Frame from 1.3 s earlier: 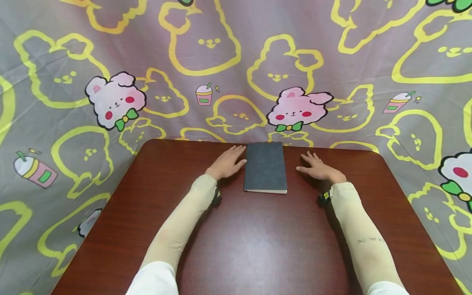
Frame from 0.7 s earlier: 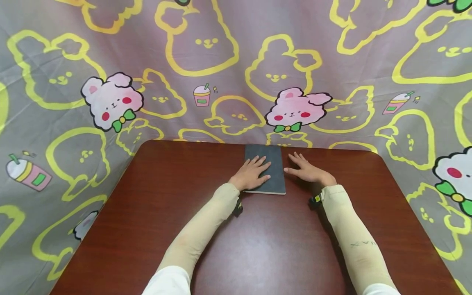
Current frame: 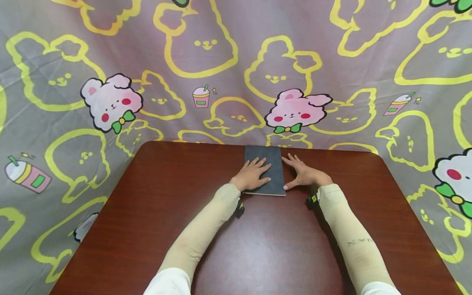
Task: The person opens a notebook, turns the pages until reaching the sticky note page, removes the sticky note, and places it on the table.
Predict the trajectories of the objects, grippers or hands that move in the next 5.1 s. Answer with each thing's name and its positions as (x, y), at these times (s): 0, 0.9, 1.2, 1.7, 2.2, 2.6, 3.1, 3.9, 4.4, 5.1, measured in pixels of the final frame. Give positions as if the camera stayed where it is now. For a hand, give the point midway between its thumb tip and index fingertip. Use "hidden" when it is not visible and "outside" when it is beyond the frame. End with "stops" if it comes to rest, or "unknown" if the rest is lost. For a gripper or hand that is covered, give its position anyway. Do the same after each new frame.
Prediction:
dark gray notebook with white pages: (264, 170) (264, 171) (265, 170) (264, 169) (264, 167) (263, 168) (263, 169) (253, 169) (246, 169) (245, 170)

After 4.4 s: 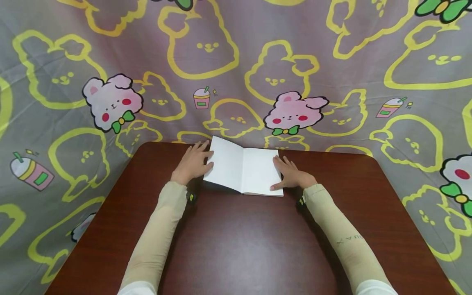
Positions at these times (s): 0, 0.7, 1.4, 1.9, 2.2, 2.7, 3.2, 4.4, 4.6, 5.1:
left hand: (213, 157) (232, 168) unknown

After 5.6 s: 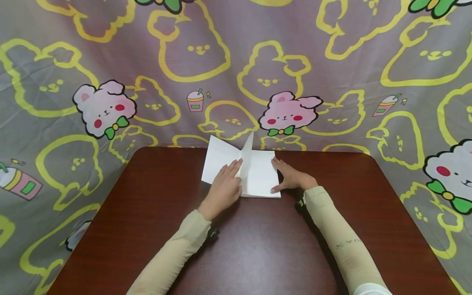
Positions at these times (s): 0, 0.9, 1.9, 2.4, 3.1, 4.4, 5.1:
left hand: (237, 187) (230, 168) (214, 173) (203, 180) (199, 190) (222, 172) unknown

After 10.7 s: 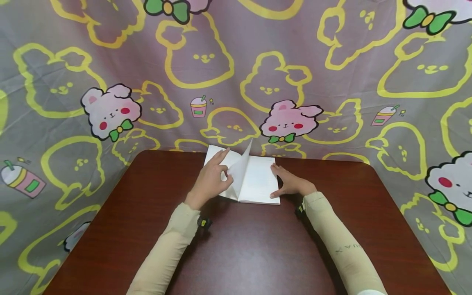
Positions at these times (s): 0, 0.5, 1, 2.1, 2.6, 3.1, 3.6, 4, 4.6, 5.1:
left hand: (226, 177) (221, 175) (209, 181) (199, 199) (204, 188) (228, 179) (236, 176) (235, 178) stops

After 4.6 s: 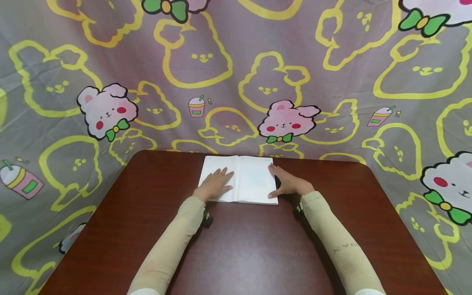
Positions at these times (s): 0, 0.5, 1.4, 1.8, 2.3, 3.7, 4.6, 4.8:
left hand: (232, 180) (232, 179) (237, 183) (246, 191) (249, 194) (240, 193) (233, 181) (231, 177)

